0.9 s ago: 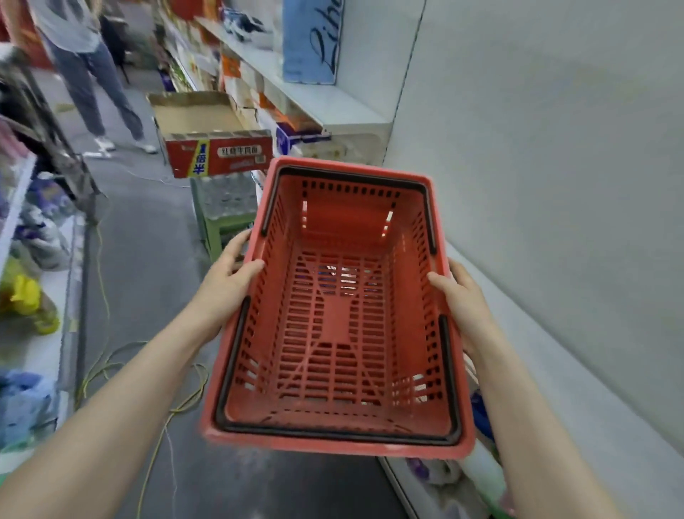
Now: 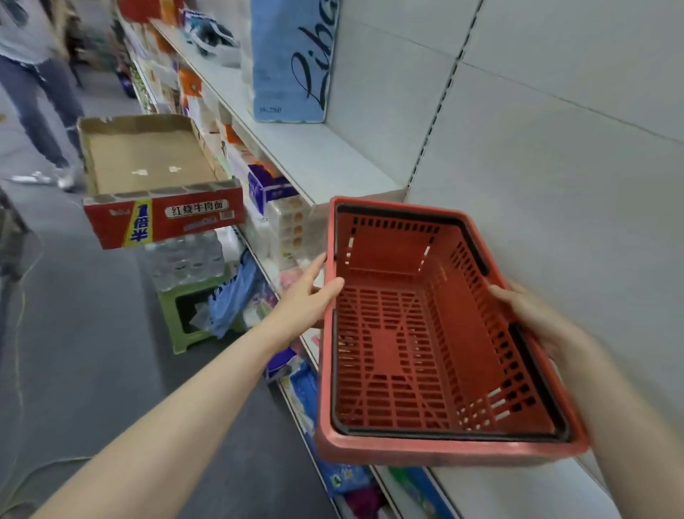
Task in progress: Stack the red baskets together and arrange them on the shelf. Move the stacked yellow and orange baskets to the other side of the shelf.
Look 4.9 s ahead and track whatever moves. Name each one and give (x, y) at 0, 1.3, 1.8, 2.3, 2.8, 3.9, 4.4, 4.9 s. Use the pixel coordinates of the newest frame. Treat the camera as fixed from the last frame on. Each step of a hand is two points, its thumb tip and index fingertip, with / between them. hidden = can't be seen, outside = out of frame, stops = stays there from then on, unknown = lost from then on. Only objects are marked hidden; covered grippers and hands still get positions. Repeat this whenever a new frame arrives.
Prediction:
stacked red shopping baskets: (433, 332) (426, 301) (429, 297) (452, 318) stops
left hand: (345, 279)/(335, 250) (347, 279)/(377, 256) (353, 270)/(382, 252) (411, 436)/(438, 428) outside unknown
right hand: (487, 290)/(477, 281) (452, 378)/(491, 371) (460, 379)/(494, 374) outside unknown

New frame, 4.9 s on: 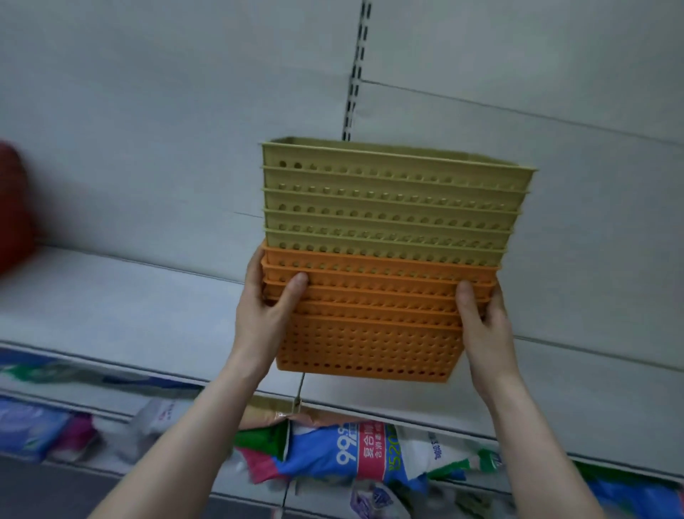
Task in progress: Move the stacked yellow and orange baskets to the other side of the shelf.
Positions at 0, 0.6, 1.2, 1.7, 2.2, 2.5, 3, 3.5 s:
stacked yellow and orange baskets: (385, 260) (105, 192) outside outside outside outside outside outside
left hand: (305, 277)/(280, 244) outside outside outside outside outside outside outside
right hand: (463, 283)/(468, 259) (150, 198)/(185, 168) outside outside outside outside outside outside

